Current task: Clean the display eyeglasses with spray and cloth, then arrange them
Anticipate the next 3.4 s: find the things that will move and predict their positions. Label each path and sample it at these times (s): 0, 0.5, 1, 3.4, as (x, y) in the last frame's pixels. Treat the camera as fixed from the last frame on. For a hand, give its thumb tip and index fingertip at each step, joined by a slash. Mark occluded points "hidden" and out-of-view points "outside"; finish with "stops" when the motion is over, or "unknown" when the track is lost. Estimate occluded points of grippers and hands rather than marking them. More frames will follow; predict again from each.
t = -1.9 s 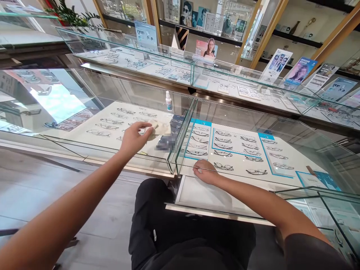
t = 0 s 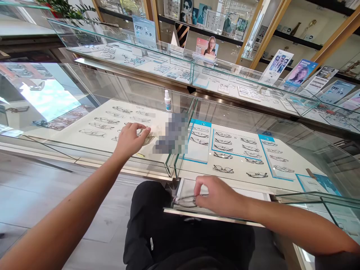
thin dark-framed eyeglasses: (186, 200) (201, 143) (200, 150) (197, 150)
right hand: (198, 196)/(199, 194) (211, 145)/(211, 145) (210, 150)/(209, 151) (198, 154)/(197, 153)

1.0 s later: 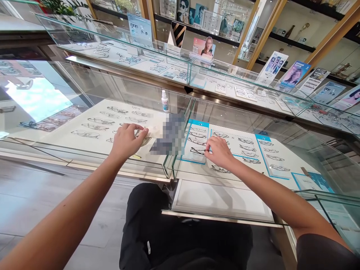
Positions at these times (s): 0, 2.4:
right hand: (208, 151)/(207, 152) (197, 155)/(195, 154)

